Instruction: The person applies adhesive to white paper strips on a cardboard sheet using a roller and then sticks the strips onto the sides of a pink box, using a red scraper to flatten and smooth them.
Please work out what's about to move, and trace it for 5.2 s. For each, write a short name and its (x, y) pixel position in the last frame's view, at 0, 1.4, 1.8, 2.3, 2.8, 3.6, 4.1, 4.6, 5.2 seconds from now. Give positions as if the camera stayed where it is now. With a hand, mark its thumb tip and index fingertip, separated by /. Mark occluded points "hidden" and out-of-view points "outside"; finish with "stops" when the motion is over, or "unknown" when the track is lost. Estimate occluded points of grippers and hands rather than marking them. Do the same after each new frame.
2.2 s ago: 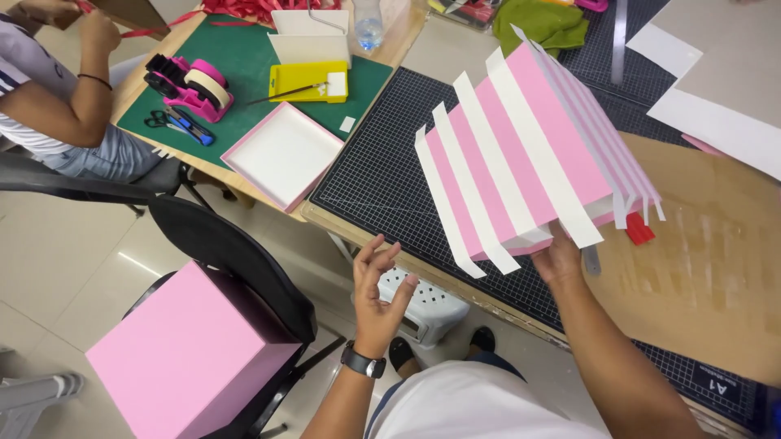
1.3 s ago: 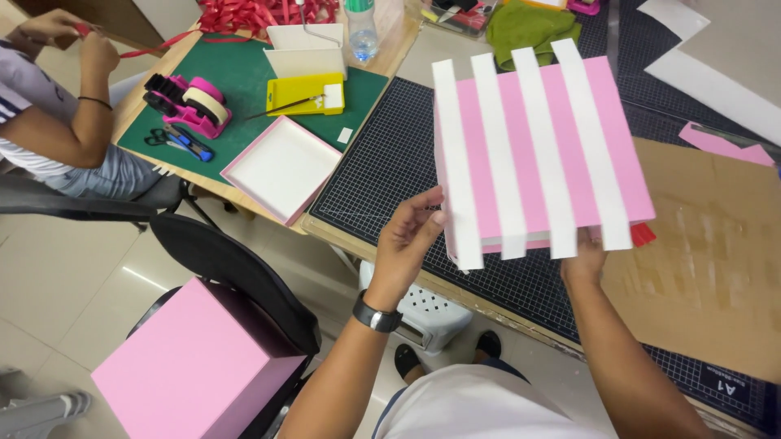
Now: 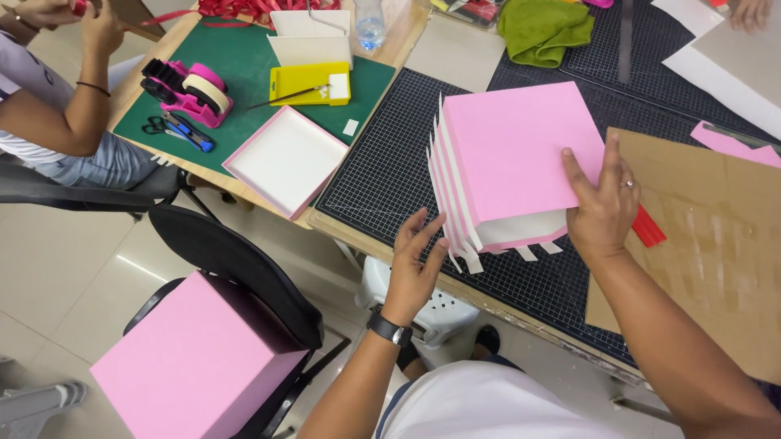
pink box with white stripes: (519, 171) (534, 164) (543, 157) (518, 159) (510, 155) stops
metal ruler: hidden (585, 184) (585, 182) (589, 194) (572, 227) stops
white paper strip: hidden (601, 129) (601, 129) (601, 129) (601, 129) (610, 144) (587, 136) (577, 154) (574, 153)
white paper strip: hidden hidden hidden (591, 129) (591, 129) (583, 133) (556, 144) (552, 146) (550, 148)
white paper strip: hidden hidden (603, 129) (603, 129) (603, 129) (592, 137) (567, 138) (555, 144) hidden
left hand: (445, 242)/(445, 217) (426, 256)/(426, 252) (589, 245)/(619, 177) (555, 214)/(595, 144) (548, 210)/(582, 137) (546, 212)/(577, 150) (544, 211)/(575, 157) (551, 210)/(579, 160) (497, 276)/(483, 252)
right hand: (596, 187)/(568, 150) (592, 236)/(608, 234) (583, 229)/(601, 207) (587, 247)/(606, 214) (565, 195)/(574, 188) (568, 202)/(577, 187) (554, 190)/(575, 170) (559, 182)/(571, 166) (549, 185)/(563, 180)

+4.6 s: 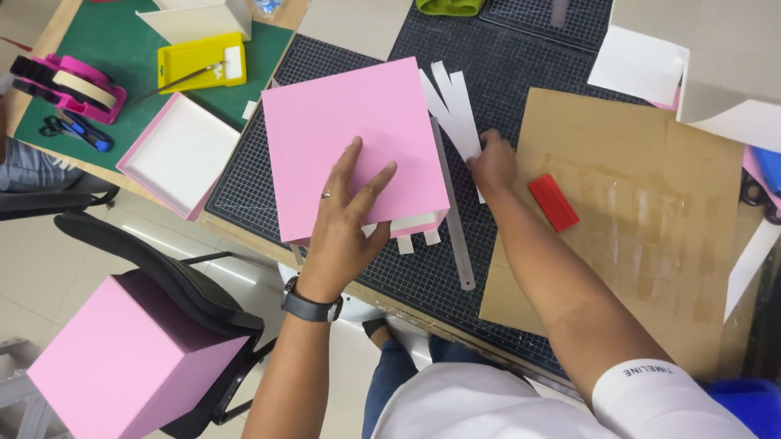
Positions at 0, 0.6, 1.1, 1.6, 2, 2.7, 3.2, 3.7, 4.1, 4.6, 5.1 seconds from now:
white paper strip: (469, 132) (471, 128) (476, 121) (473, 118) (512, 127) (530, 246) (535, 254) (544, 253) stops
white paper strip: (458, 118) (461, 119) (476, 128) stops
white paper strip: (445, 121) hidden hidden hidden (470, 128) stops
red plastic scraper: (553, 202) (553, 202) (553, 202) (553, 202) (553, 202) (553, 202) (552, 197) (564, 201) (622, 245) (750, 335) (751, 302)
left hand: (382, 221)/(393, 166) (299, 308)/(277, 284) (286, 347)/(269, 324) (286, 366)/(277, 345) (322, 357)/(319, 335) (496, 339)/(511, 337) (544, 355)/(557, 312) (553, 345)/(562, 302) (557, 338)/(565, 303) (559, 328)/(565, 307) (538, 338)/(548, 309)
right hand: (469, 159)/(484, 138) (462, 161)/(478, 154) (470, 161)/(489, 136) (481, 153)/(481, 147) (513, 149)/(518, 143) (533, 286)/(557, 273) (550, 215)/(571, 193) (558, 226)/(584, 204) (625, 262)/(635, 263) (753, 357)/outside (737, 324)/outside

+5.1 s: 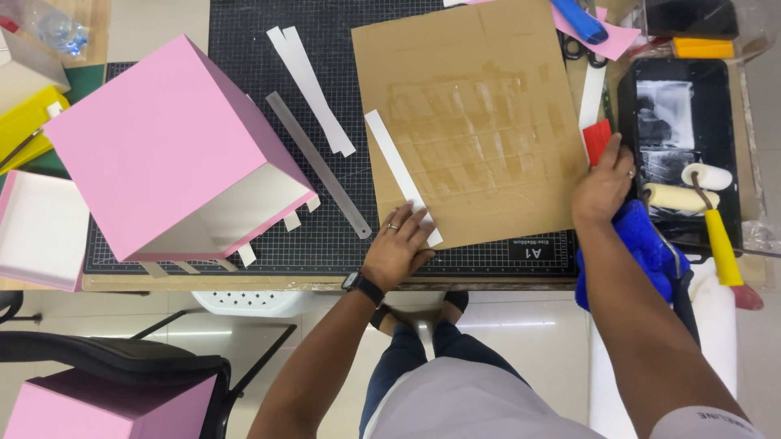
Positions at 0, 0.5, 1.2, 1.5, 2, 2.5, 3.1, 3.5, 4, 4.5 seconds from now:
white paper strip: (400, 173) (396, 174) (389, 179) (387, 176) (400, 180) (553, 118) (545, 138) (546, 144) stops
blue cloth: (635, 254) (635, 254) (635, 254) (635, 254) (635, 254) (635, 254) (635, 254) (636, 273) (642, 300) (635, 302)
left hand: (436, 254)/(434, 224) (434, 252)/(437, 224) (392, 238)/(392, 227) (369, 171)/(367, 149) (374, 156)/(363, 133) (487, 223)/(495, 208) (538, 236)/(552, 224) (560, 234)/(565, 220) (561, 241)/(569, 222) (562, 242)/(569, 218)
right hand: (595, 167)/(620, 132) (559, 166)/(585, 153) (425, 241)/(436, 223) (407, 261)/(398, 242) (457, 206)/(455, 199) (580, 213)/(577, 208) (553, 218)/(558, 208) (591, 273)/(607, 227) (601, 300)/(599, 269) (737, 250)/(745, 220)

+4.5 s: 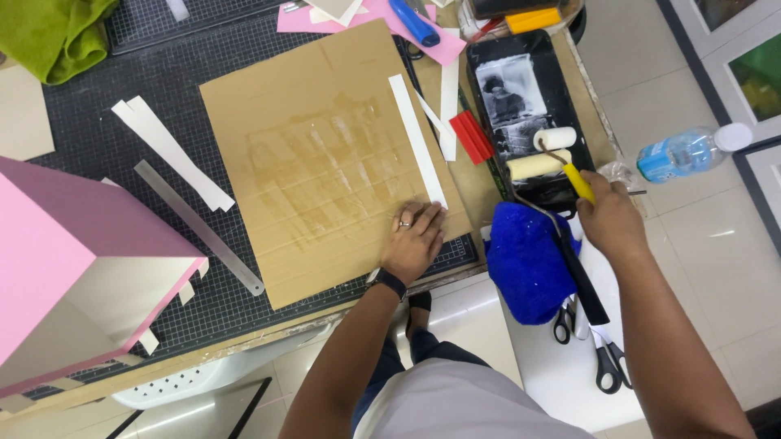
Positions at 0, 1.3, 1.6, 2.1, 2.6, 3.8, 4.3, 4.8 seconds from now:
yellow-handled glue roller: (571, 172) (548, 135) (553, 132) (466, 186) (447, 203) (408, 115) (405, 98) (411, 71)
right hand: (584, 200)/(585, 170) (556, 148)/(549, 135) (557, 139)/(555, 128) (477, 206)/(471, 191) (460, 222)/(454, 209) (418, 129)/(412, 118) (416, 109)/(408, 96) (421, 91)/(417, 73)

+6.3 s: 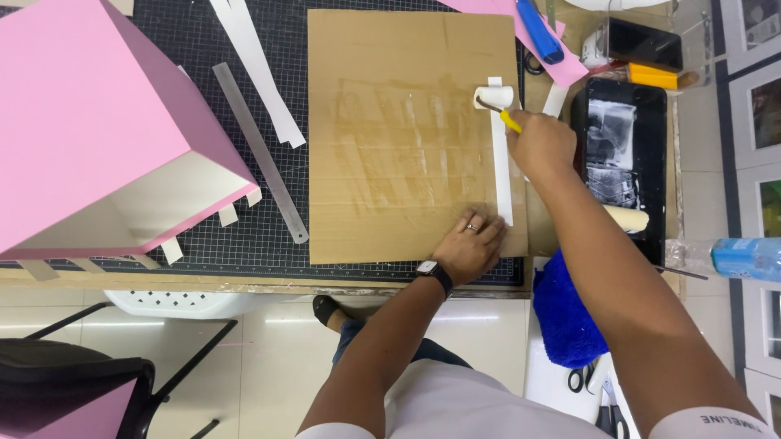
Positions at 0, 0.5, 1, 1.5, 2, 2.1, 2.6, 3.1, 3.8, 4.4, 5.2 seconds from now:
white paper strip: (500, 151) (500, 151) (500, 151) (500, 151) (500, 151) (500, 151) (500, 151) (500, 151) (499, 151) (522, 177) (313, 134)
yellow-handled glue roller: (504, 116) (529, 85) (526, 171) (519, 98) (535, 209) (533, 219) (546, 190) (657, 230) (646, 242) stops
left hand: (501, 248)/(505, 227) (501, 247)/(506, 229) (502, 246)/(507, 228) (500, 248)/(505, 228) (502, 248)/(507, 229) (503, 248)/(508, 229) (503, 247)/(508, 229) (506, 251)/(511, 227) (470, 252)/(482, 241) (507, 244)/(523, 223) (161, 206)/(153, 239)
right hand: (513, 133)/(511, 118) (542, 109)/(544, 89) (536, 191)/(529, 174) (529, 113)/(529, 100) (550, 232)/(546, 219) (547, 241)/(540, 226) (552, 219)/(553, 198) (663, 252)/(674, 234) (502, 218)/(525, 214) (536, 213)/(542, 214) (354, 249)/(342, 206)

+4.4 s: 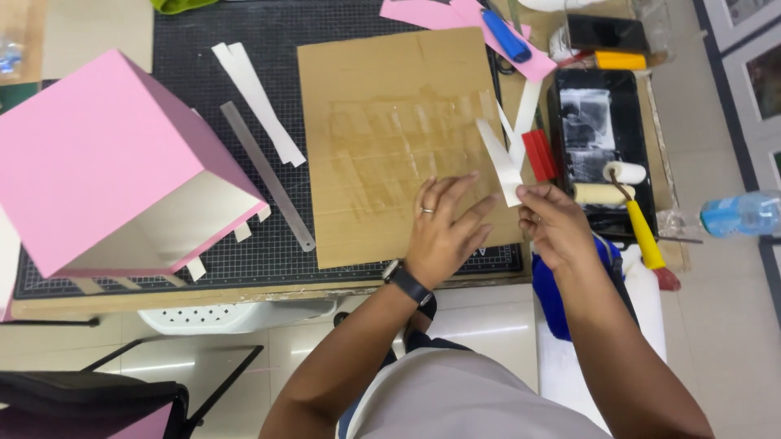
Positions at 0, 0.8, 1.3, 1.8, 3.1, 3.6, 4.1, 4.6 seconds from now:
white paper strip: (500, 162) (296, 143) (145, 166) outside (32, 192) (32, 193) (36, 192) (39, 194)
left hand: (490, 222)/(498, 199) (175, 156)/(172, 184) unknown
right hand: (516, 192)/(523, 193) (352, 242)/(339, 205) (222, 261)/(227, 258) (100, 305)/(105, 313) (80, 278)/(76, 284) (77, 277)/(73, 286) (82, 276)/(78, 285) (88, 276)/(83, 284)

